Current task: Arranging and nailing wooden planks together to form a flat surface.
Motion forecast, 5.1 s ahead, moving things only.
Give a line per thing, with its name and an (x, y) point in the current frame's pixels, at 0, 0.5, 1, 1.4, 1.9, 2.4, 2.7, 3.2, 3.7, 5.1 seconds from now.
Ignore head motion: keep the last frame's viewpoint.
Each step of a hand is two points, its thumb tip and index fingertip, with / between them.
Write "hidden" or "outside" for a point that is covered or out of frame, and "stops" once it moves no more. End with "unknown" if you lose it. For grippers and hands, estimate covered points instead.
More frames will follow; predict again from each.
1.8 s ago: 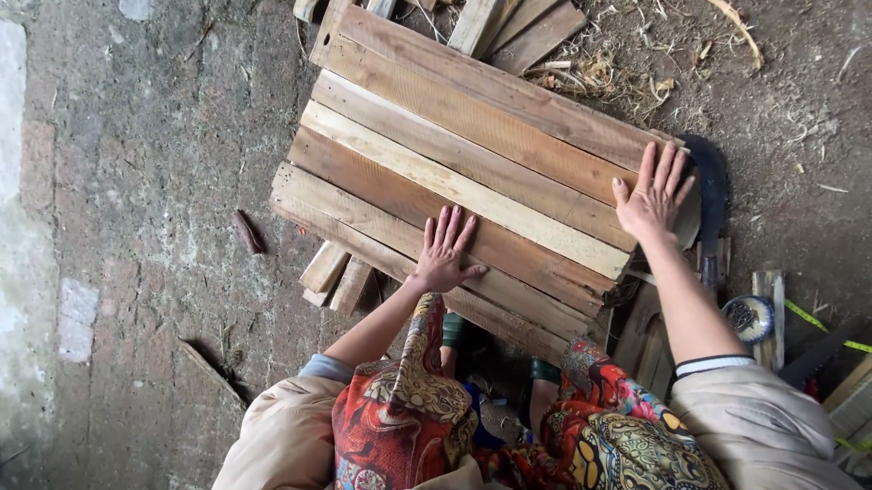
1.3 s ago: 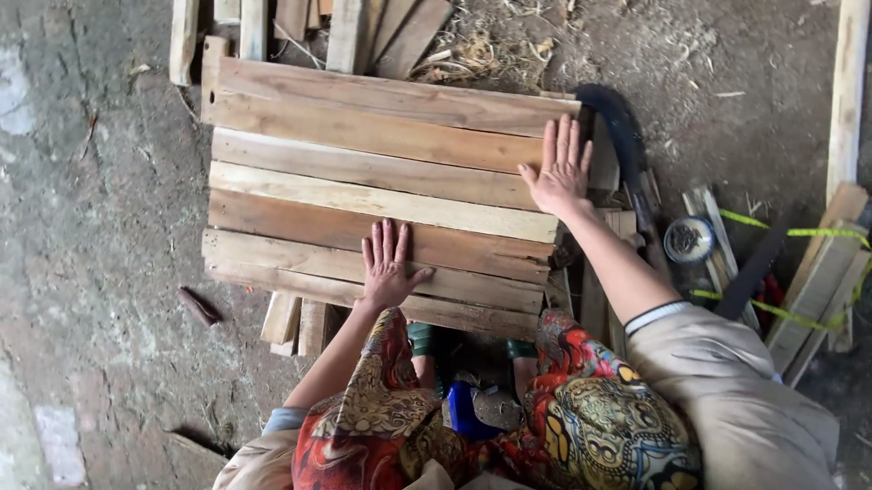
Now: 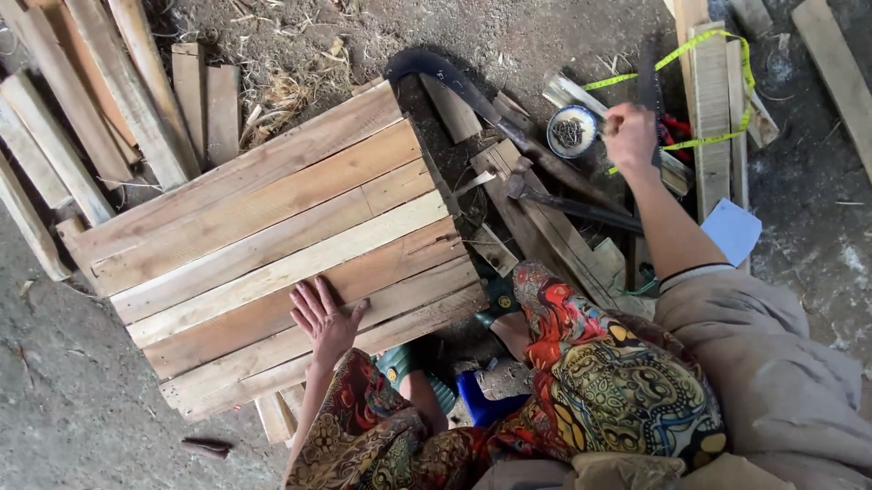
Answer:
small metal nail: hidden hidden hidden hidden hidden (576, 137) (576, 137) (573, 135) (573, 129) (407, 130)
right hand: (612, 118)/(608, 118) (587, 134)/(585, 135) (583, 137)/(583, 133) (568, 147)/(572, 137) (569, 142)/(572, 141) (578, 136)/(587, 129) (579, 136)/(584, 128) (578, 131)/(574, 127) (578, 123)/(576, 120) (411, 133)/(404, 130)

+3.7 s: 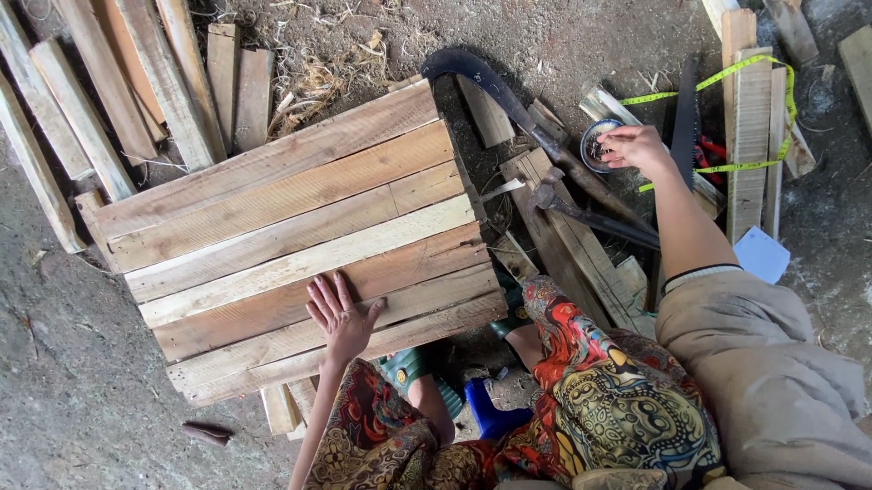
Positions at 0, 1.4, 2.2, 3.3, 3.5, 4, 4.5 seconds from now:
small metal nail: (599, 142) (435, 130) (439, 143) (432, 134) stops
left hand: (384, 300)/(335, 272) (386, 302)/(338, 274) (448, 193)/(428, 154) (451, 198)/(427, 152) (451, 199)/(427, 151) (441, 184)/(428, 152) (431, 150)/(429, 138)
right hand: (605, 136)/(603, 133) (438, 133)/(432, 129) (442, 143)/(436, 142) stops

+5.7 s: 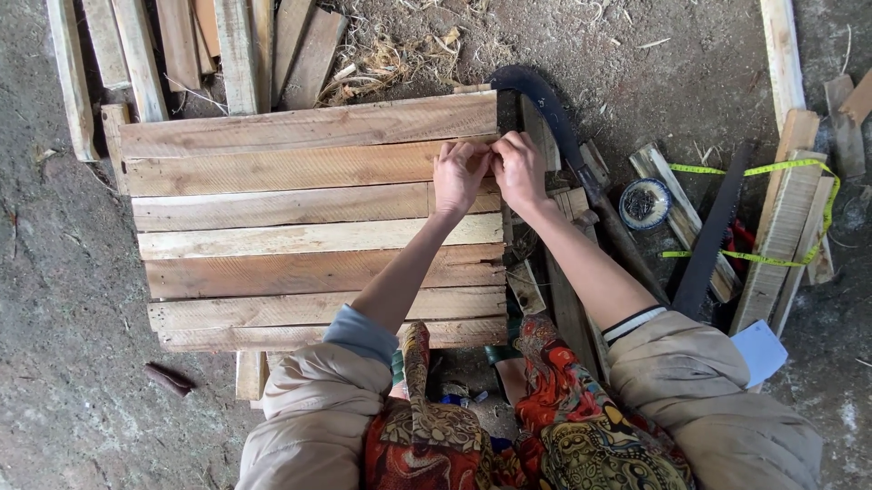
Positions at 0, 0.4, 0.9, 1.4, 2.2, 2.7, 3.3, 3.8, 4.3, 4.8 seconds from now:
claw hammer with black handle: hidden (617, 271) (617, 271) (616, 274) (541, 215) (530, 208) (526, 216) (535, 218) stops
left hand: (490, 157)/(489, 152) (486, 158)/(484, 153) (488, 157)/(487, 154) (489, 162)/(488, 157) (487, 163)/(484, 158) (488, 162)/(482, 159) (490, 167)/(484, 161) (488, 164)/(484, 160) (470, 192)/(474, 162) (463, 198)/(478, 163)
right hand: (493, 157)/(494, 155) (503, 159)/(497, 152) (588, 228)/(589, 217) (579, 260)/(602, 245) (502, 186)/(515, 169) (490, 177)/(498, 164) (494, 184)/(499, 170) (498, 187)/(505, 173) (500, 186)/(511, 175) (504, 181)/(504, 167)

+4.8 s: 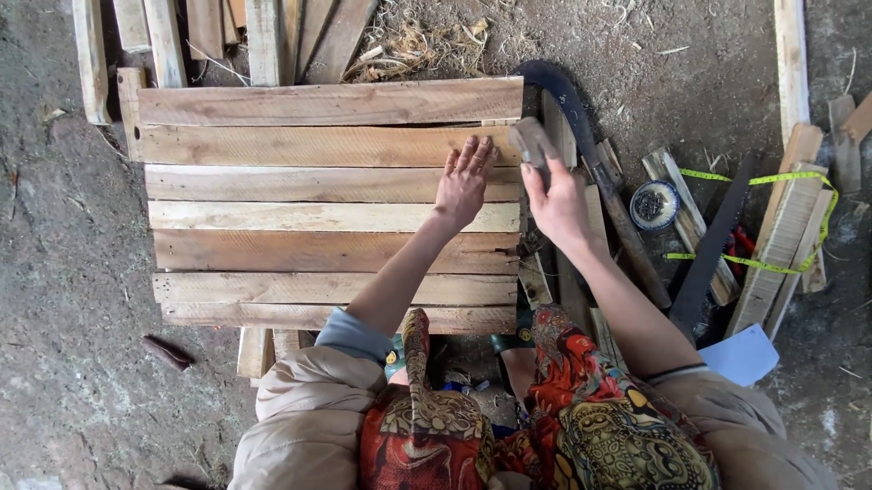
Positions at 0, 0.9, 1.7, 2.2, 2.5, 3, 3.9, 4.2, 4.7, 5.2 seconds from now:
claw hammer with black handle: (556, 199) (572, 193) (545, 208) (536, 206) (546, 213) (556, 212) (568, 210) (566, 233) (559, 213) (564, 214)
left hand: (476, 184)/(494, 150) (476, 184)/(493, 150) (477, 183)/(495, 150) (472, 186)/(494, 151) (473, 187)/(494, 148) (463, 204)/(460, 153) (467, 203)/(458, 151) stops
right hand: (526, 163)/(527, 150) (533, 161)/(546, 142) (522, 180)/(531, 172) (520, 169)/(519, 175) (526, 180)/(526, 177) (512, 203)/(497, 169) (517, 201)/(504, 166) (529, 203)/(533, 183) (537, 179)/(535, 179) (546, 177)/(543, 180)

